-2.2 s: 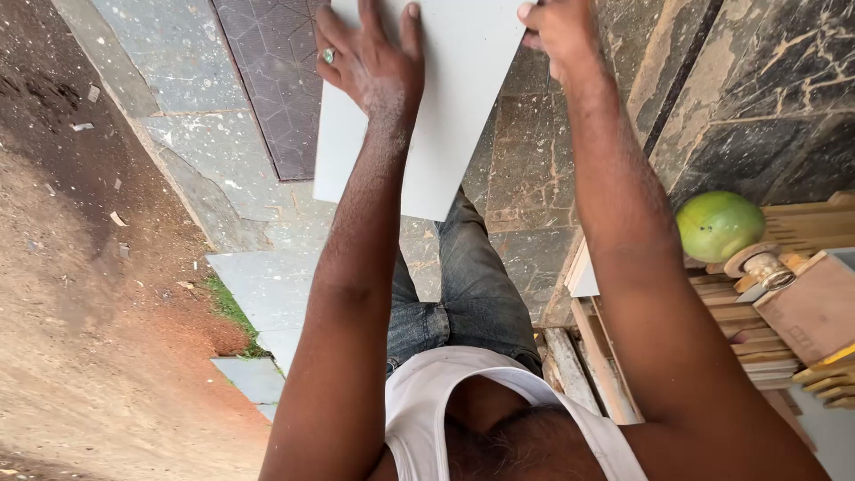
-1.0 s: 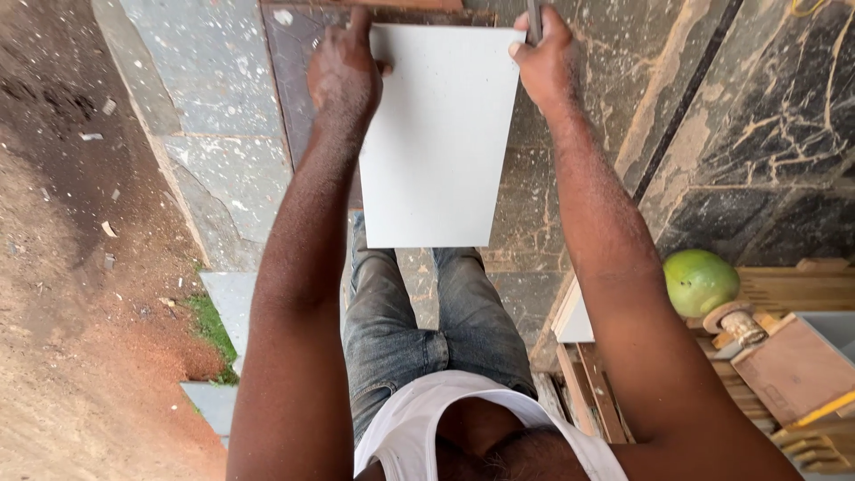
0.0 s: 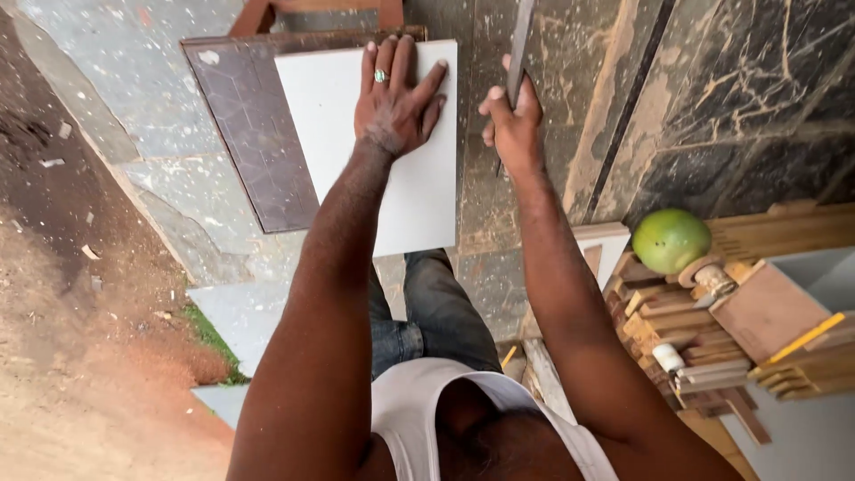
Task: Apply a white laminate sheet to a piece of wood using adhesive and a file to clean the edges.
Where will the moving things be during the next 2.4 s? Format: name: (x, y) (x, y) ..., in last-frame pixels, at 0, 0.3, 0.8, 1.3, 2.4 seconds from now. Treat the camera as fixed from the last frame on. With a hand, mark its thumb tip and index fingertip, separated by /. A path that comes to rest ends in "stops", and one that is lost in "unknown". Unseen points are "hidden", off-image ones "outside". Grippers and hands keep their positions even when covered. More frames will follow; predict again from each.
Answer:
long flat metal file: (518, 56) (485, 139) (478, 148) (476, 181) (499, 159)
left hand: (441, 102)/(442, 64) (444, 106)/(445, 68) (447, 113)/(446, 75) stops
right hand: (495, 93)/(506, 65) (507, 177)/(495, 150) (485, 169)/(481, 143) (486, 208)/(483, 183) (508, 148)/(491, 135)

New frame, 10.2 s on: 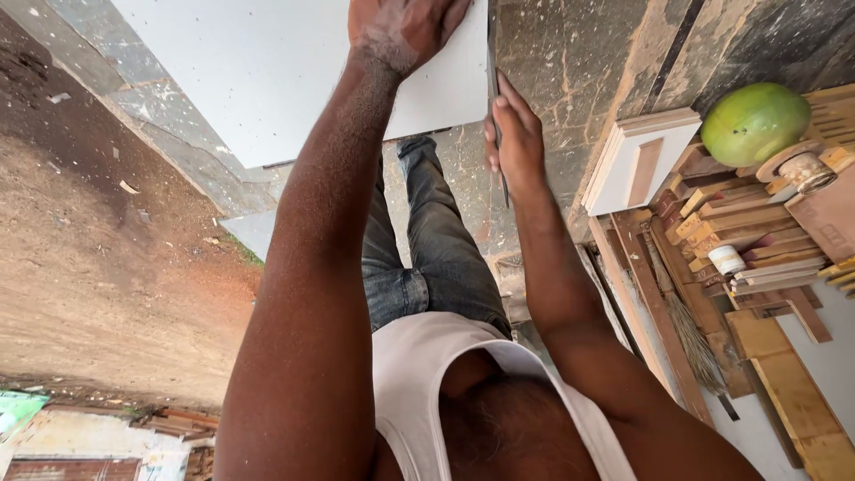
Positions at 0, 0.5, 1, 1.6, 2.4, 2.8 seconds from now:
long flat metal file: (493, 80) (484, 92) (488, 107) (508, 150) (520, 56) (536, 47)
right hand: (500, 112)/(497, 80) (494, 124)/(490, 92) (497, 151)/(495, 120) (517, 160)/(507, 128) (517, 13)/(502, 8) (543, 16)/(516, 10)

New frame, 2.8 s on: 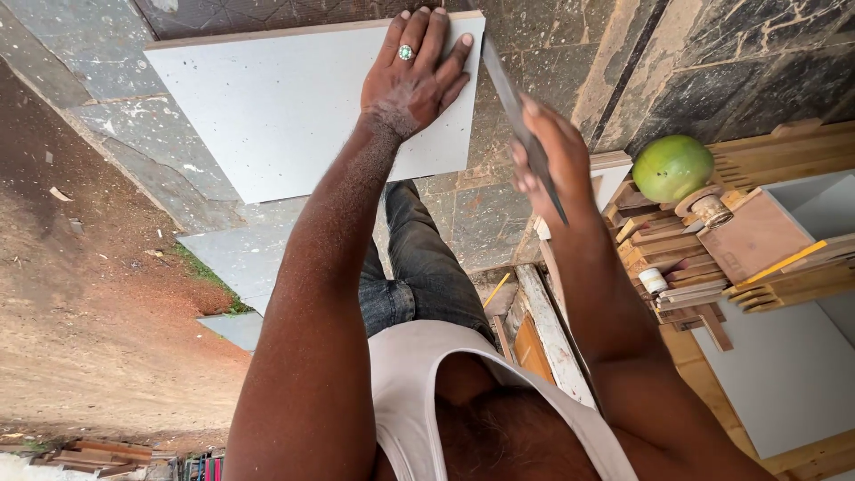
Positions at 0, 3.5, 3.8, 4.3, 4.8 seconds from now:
white laminated wooden board: (334, 114) (391, 165) (401, 164) (405, 159) (410, 154)
long flat metal file: (518, 123) (429, 200) (425, 221) stops
right hand: (530, 111)/(506, 97) (427, 161)/(457, 147) (444, 207)/(459, 188) (464, 186)/(462, 180) (470, 194)/(468, 184)

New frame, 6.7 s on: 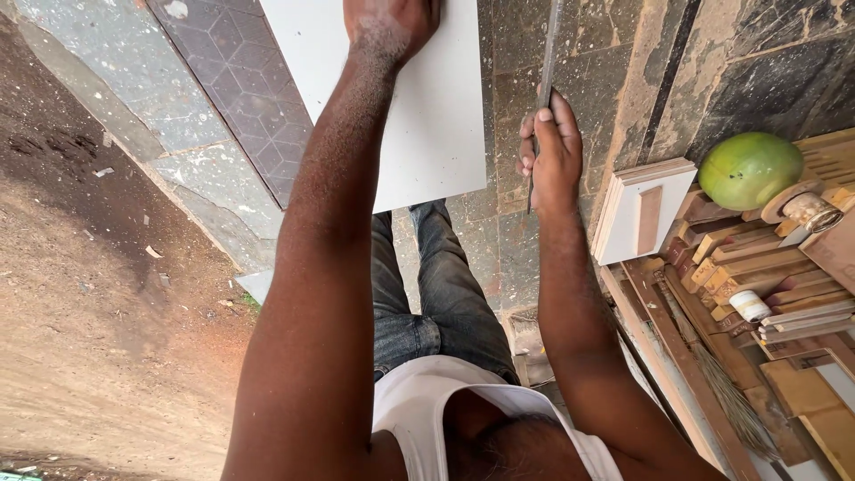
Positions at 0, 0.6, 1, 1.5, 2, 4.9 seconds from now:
white laminated wooden board: (401, 87) (379, 83) (378, 75) (378, 76) (378, 82) (405, 91)
long flat metal file: (548, 73) outside (486, 2) (479, 49) (504, 60) (469, 61)
left hand: outside outside outside outside outside (341, 30)/(340, 39)
right hand: (544, 111)/(540, 86) (492, 70)/(486, 40) (509, 89)/(502, 56) (500, 126)/(493, 94) (519, 108)/(507, 87) (465, 83)/(491, 55)

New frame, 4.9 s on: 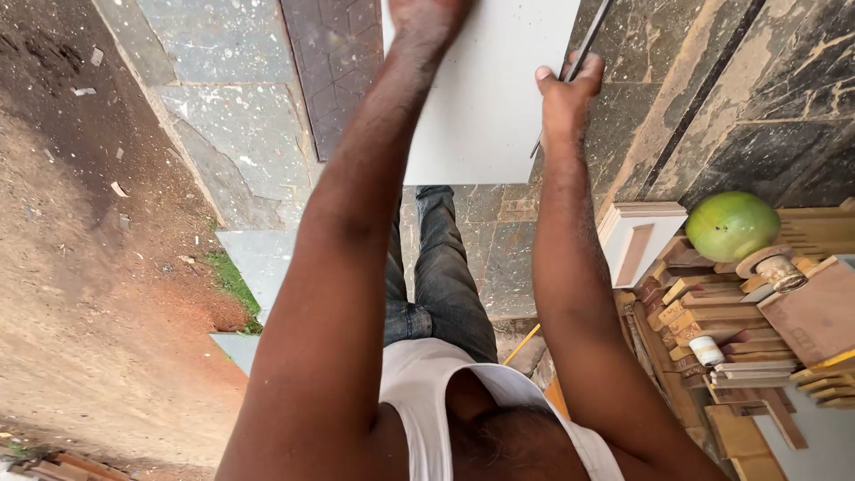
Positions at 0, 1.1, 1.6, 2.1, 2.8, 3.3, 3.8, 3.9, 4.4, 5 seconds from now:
white laminated wooden board: (478, 67) (469, 89) (468, 97) (466, 107) hidden hidden (460, 115) (467, 109) (467, 89) (470, 81)
long flat metal file: (588, 40) (594, 113) (562, 107) (553, 146) (538, 164) (533, 164) (546, 152) (564, 145) (583, 112) (346, 86)
left hand: outside (525, 132)/(527, 83) stops
right hand: (545, 71)/(577, 50) (589, 125)/(608, 92) (573, 118)/(570, 90) (560, 172)/(560, 145) (542, 181)/(543, 157) (535, 186)/(539, 160) (529, 172)/(534, 155) (528, 163)/(549, 152) (529, 152)/(569, 144) (333, 101)/(352, 70)

